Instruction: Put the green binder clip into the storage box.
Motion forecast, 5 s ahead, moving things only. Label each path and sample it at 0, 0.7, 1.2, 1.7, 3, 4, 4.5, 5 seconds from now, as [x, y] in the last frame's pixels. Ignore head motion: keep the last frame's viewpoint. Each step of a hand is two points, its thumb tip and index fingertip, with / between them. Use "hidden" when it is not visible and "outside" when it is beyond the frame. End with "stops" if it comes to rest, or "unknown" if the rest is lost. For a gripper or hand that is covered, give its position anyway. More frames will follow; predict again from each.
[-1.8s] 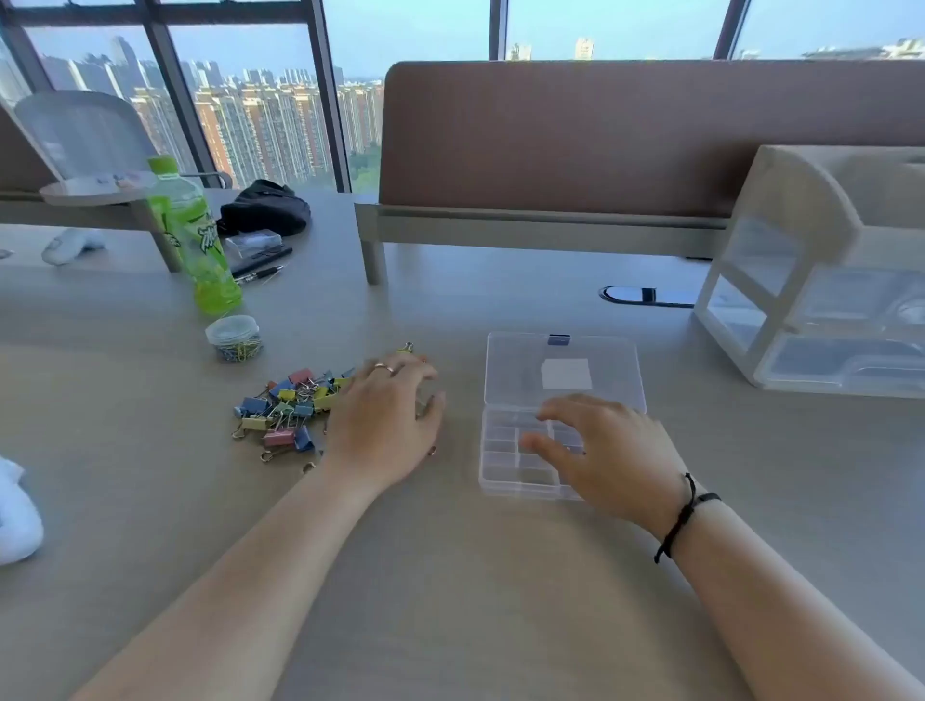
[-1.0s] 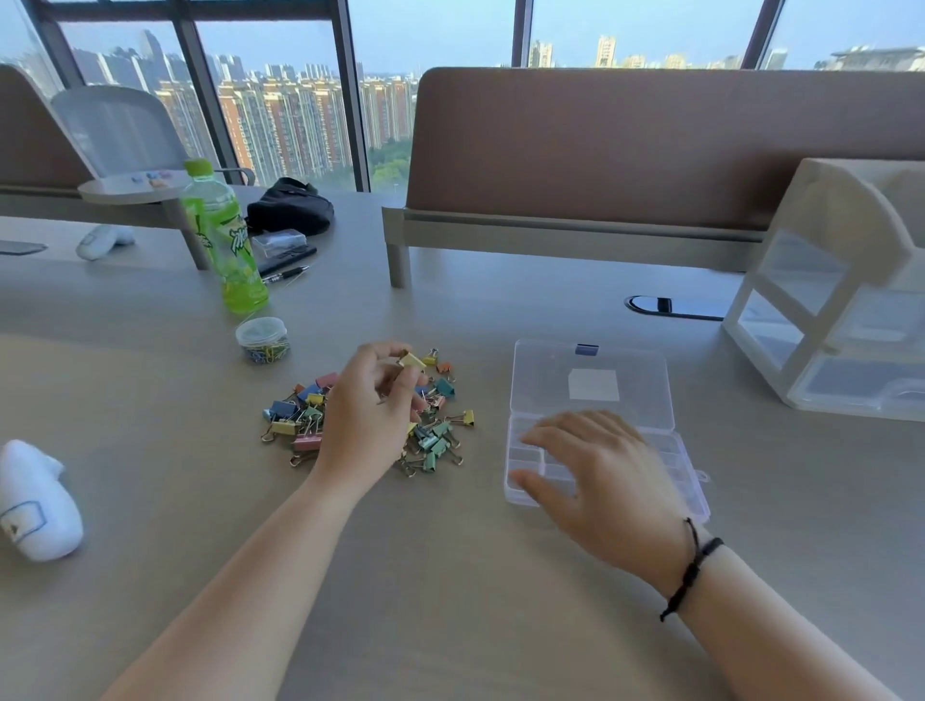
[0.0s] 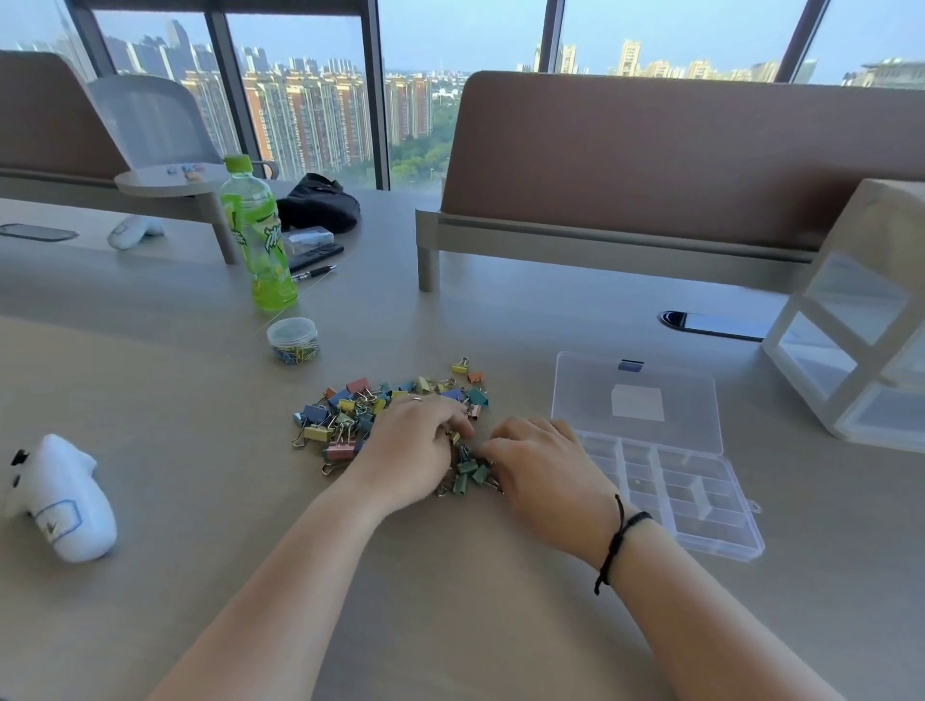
light green binder clip: hidden [495, 483] [495, 483] [495, 483] [495, 483] [469, 494] [565, 429] [599, 433]
left hand: [433, 433]/[475, 436] [477, 484]/[484, 456] [478, 470]/[482, 452] [476, 426]/[485, 417] [431, 397]/[446, 383] [438, 405]/[453, 395] [468, 410]/[477, 403] [606, 423]/[610, 445]
right hand: [500, 460]/[465, 451] [484, 478]/[481, 457] [480, 477]/[480, 460] [495, 470]/[478, 407] [467, 460]/[461, 458] [447, 492]/[430, 473] [537, 435]/[528, 431] [592, 442]/[579, 439]

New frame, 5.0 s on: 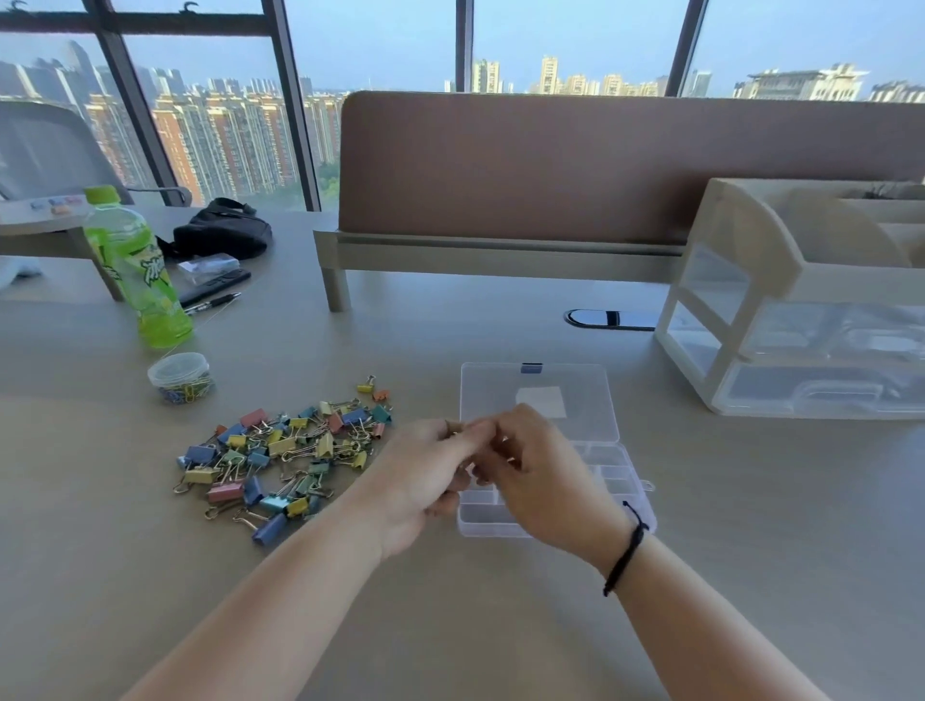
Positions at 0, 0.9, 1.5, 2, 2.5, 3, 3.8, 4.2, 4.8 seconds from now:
light green binder clip: [415, 450] [471, 456] [467, 467] [465, 476] [465, 475] [464, 481] [462, 490] [460, 485] [458, 479]
left hand: [489, 428]/[497, 449] [435, 435]/[458, 443] [457, 459]/[479, 471] [455, 458]/[477, 470] [462, 458]/[471, 468] [462, 463]/[462, 470] [461, 461]/[466, 466] [462, 464]/[464, 469] [449, 431]/[451, 439]
right hand: [480, 448]/[467, 447] [475, 461]/[469, 456] [464, 470]/[455, 461] [466, 473]/[470, 465] [488, 460]/[470, 463] [481, 472]/[472, 476] [462, 490]/[450, 481] [454, 488]/[447, 488] [499, 447]/[485, 435]

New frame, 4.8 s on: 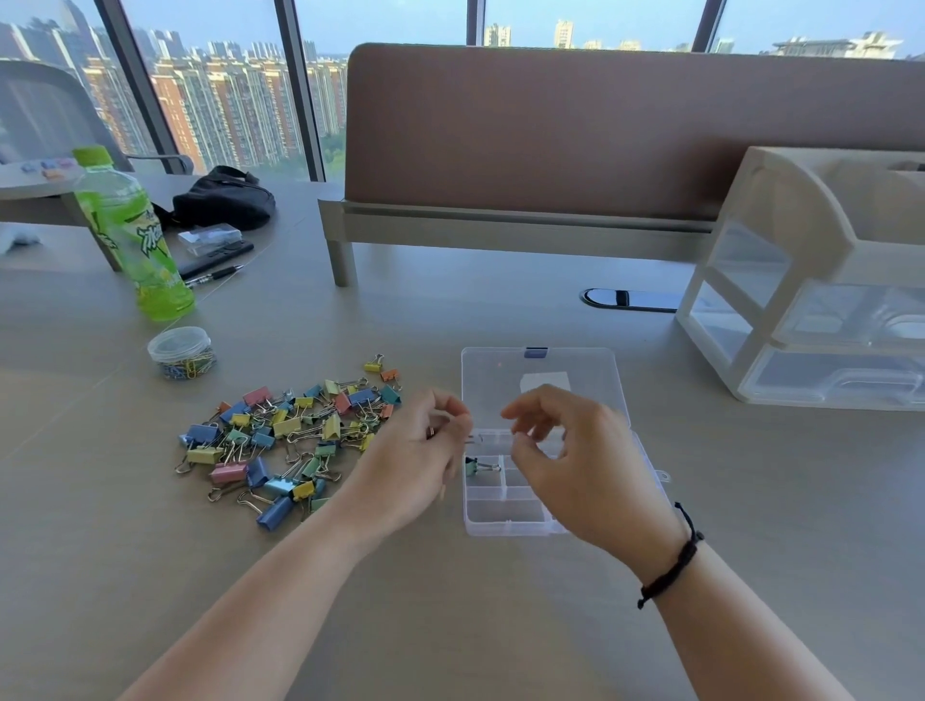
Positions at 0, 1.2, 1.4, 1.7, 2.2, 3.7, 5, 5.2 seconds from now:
light green binder clip: [473, 465] [505, 470] [504, 470] [521, 447] [517, 449] [509, 468] hidden hidden
left hand: [463, 415]/[466, 423] [481, 473]/[477, 467] [484, 471]/[478, 468] [486, 461]/[482, 472] [472, 465]/[486, 474] [475, 474]/[479, 487] [483, 466]/[478, 469] [483, 468]/[483, 473]
right hand: [517, 434]/[503, 421] [518, 450]/[497, 442] [517, 449]/[499, 439] [537, 425]/[512, 422] [529, 423]/[510, 413] [517, 445]/[492, 438] [483, 464]/[487, 480] [491, 463]/[489, 472]

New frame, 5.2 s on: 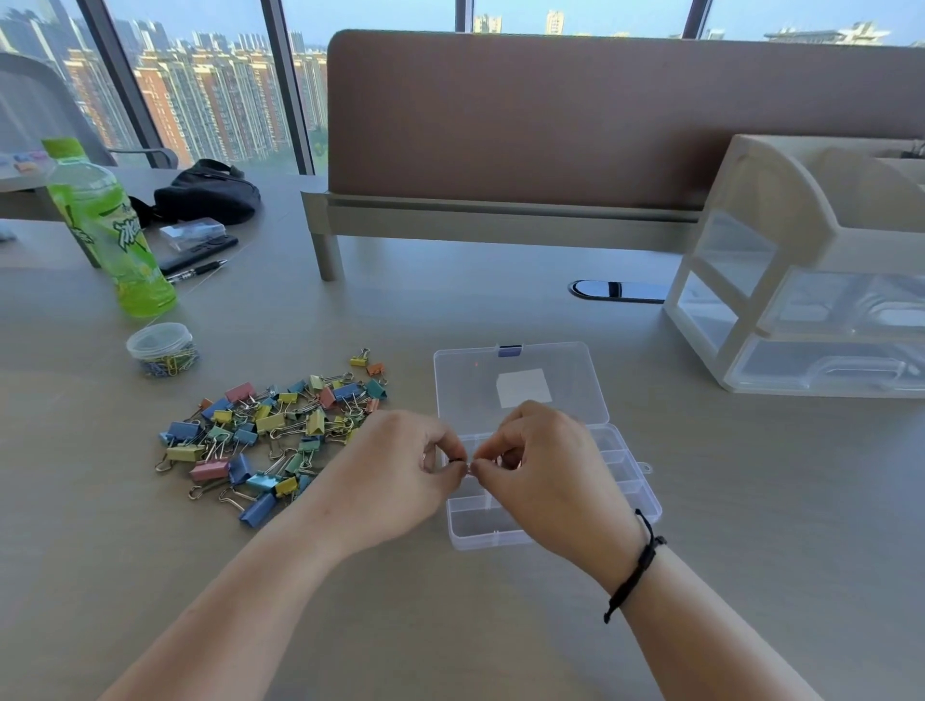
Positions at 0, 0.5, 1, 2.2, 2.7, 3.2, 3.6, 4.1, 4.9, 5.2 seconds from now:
green binder clip: hidden hidden hidden hidden hidden hidden hidden [462, 438] [453, 456] [447, 448]
left hand: [467, 461]/[467, 466] [473, 453]/[469, 466] [472, 461]/[467, 460] [460, 460]/[465, 461] [447, 460]/[471, 458] [479, 480]/[464, 465] [439, 421]/[444, 425] [459, 441]/[466, 426] [457, 444]/[490, 424] [445, 438]/[485, 416]
right hand: [475, 456]/[473, 465] [513, 425]/[498, 428] [509, 433]/[495, 435] [472, 463]/[455, 459] [462, 471]/[440, 455] [519, 454]/[476, 469] [490, 466]/[470, 479] [467, 450]/[464, 434] [467, 434]/[494, 419] [475, 444]/[484, 417]

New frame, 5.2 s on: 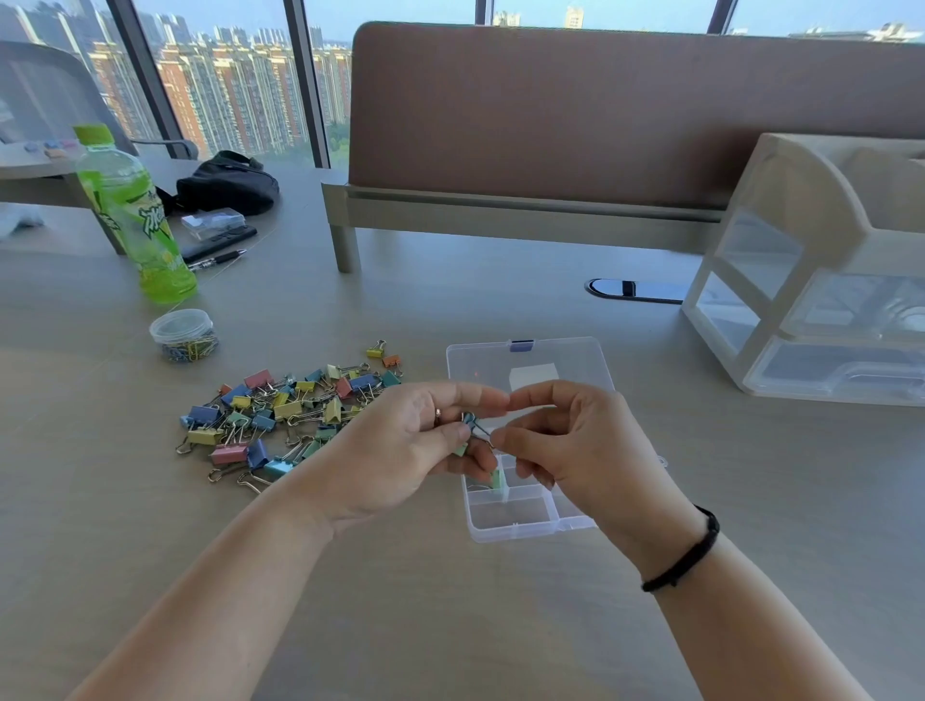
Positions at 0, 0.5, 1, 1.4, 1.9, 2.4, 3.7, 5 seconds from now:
blue binder clip: hidden hidden hidden [452, 439] [469, 468] hidden hidden [488, 479]
left hand: [462, 429]/[503, 409] [492, 443]/[489, 438] [471, 439]/[469, 439] [457, 416]/[464, 415] [472, 455]/[481, 455] [477, 455]/[489, 458] [486, 484]/[495, 474] [470, 469]/[505, 474]
right hand: [492, 436]/[502, 410] [498, 438]/[504, 416] [481, 454]/[484, 460] [493, 455]/[490, 454] [483, 454]/[482, 451] [482, 452]/[483, 457] [487, 457]/[489, 457] [503, 457]/[483, 471]

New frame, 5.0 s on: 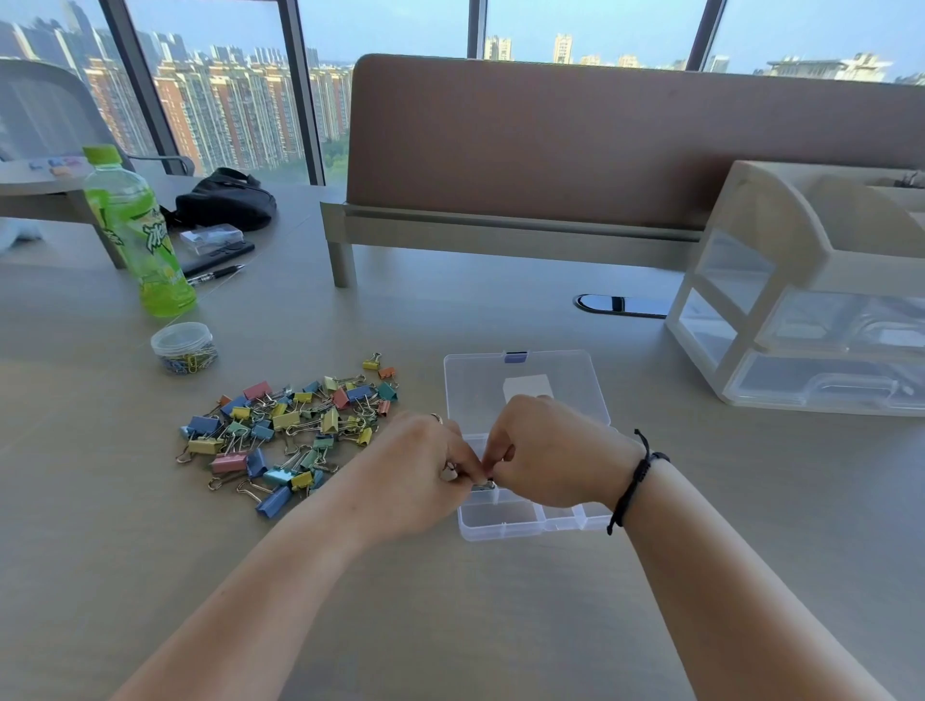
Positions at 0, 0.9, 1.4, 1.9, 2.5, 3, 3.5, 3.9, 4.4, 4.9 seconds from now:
green binder clip: hidden hidden [466, 449] [474, 443] [483, 437] [489, 449] [482, 470] stops
left hand: [464, 476]/[497, 481] [459, 450]/[464, 437] [463, 450]/[464, 422] [473, 447]/[479, 421] [484, 448]/[478, 406] [478, 453]/[487, 415] [469, 466]/[488, 433] [453, 459]/[479, 447] [470, 474]/[485, 475] [466, 460]/[482, 462]
right hand: [496, 464]/[476, 478] [487, 487]/[457, 474] [477, 486]/[464, 470] [484, 442]/[497, 448] [477, 446]/[482, 436] [484, 457]/[485, 449] [487, 464]/[482, 466] [479, 472]/[455, 466] [481, 474]/[471, 466] [494, 462]/[484, 467]

